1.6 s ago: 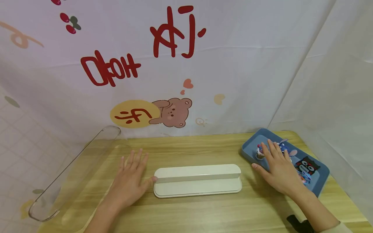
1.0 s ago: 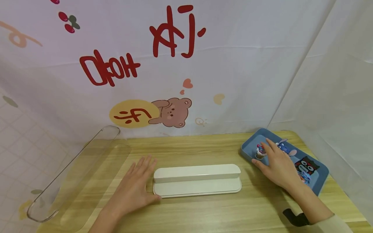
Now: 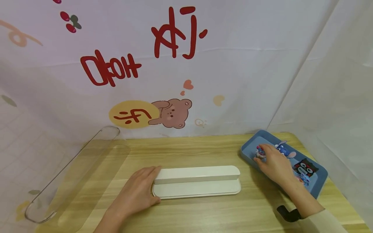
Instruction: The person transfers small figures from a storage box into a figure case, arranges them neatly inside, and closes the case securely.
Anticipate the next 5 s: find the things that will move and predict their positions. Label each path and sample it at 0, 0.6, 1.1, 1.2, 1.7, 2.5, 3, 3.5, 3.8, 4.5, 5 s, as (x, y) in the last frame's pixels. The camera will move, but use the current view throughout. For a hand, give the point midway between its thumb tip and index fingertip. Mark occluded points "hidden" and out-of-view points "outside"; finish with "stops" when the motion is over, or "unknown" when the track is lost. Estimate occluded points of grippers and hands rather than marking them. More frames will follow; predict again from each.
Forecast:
small blue figure in white cupcake with red cherries: (260, 152) (260, 153) (261, 153) (261, 153) (262, 151) (256, 148) (247, 150) (235, 152) (225, 154) (208, 159) (198, 162)
right hand: (259, 153) (259, 154) (259, 153) (260, 153) (261, 152) (255, 148) (245, 151) (234, 155) (224, 157) (206, 161) (195, 165)

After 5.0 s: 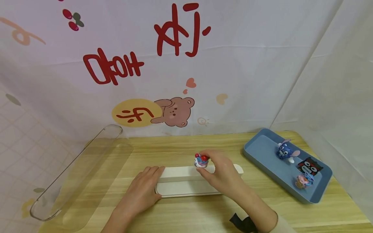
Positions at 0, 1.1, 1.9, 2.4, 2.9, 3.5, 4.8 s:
small blue figure in white cupcake with red cherries: (201, 161) (178, 175) (170, 182) stops
right hand: (198, 164) (175, 179) (168, 186) (167, 186) (166, 185) (166, 186) (216, 158)

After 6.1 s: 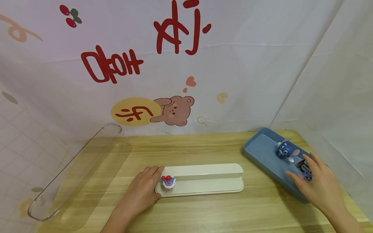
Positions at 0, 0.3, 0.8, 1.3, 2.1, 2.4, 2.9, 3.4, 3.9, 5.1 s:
small blue figure in pink cupcake: (305, 177) (305, 177) (305, 179) (304, 179) (306, 171) (304, 169) (294, 163) (281, 159) (268, 158) (232, 158)
right hand: (297, 166) (301, 172) (303, 176) (304, 177) (306, 171) (302, 168) (292, 162) (280, 160) (268, 160) (232, 159)

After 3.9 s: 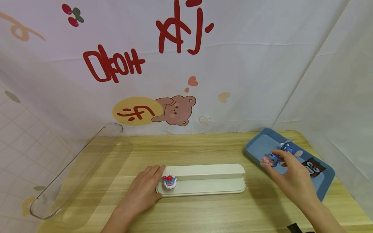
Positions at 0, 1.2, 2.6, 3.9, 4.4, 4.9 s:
small blue figure in pink cupcake: (271, 160) (236, 159) (201, 174) (189, 183) stops
right hand: (270, 161) (234, 160) (199, 177) (185, 184) stops

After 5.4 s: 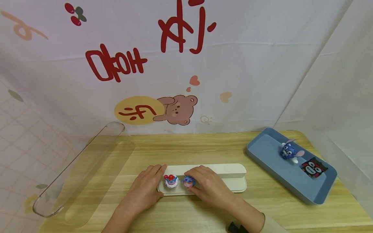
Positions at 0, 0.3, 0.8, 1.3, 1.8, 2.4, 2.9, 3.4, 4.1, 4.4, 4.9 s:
right hand: (186, 183) (186, 183) (187, 183) (197, 175) (221, 160) (253, 149) (275, 145) (287, 145) (290, 152) stops

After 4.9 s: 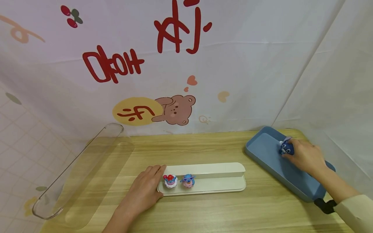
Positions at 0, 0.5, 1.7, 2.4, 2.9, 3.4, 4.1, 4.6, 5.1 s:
blue Stitch figure with big ears: (287, 148) (287, 148) (294, 142) (288, 140) (281, 140) (275, 143) (263, 147) (253, 152) (242, 158)
right hand: (289, 150) (290, 149) (295, 143) (291, 141) (284, 142) (277, 146) (266, 150) (254, 156) (244, 163)

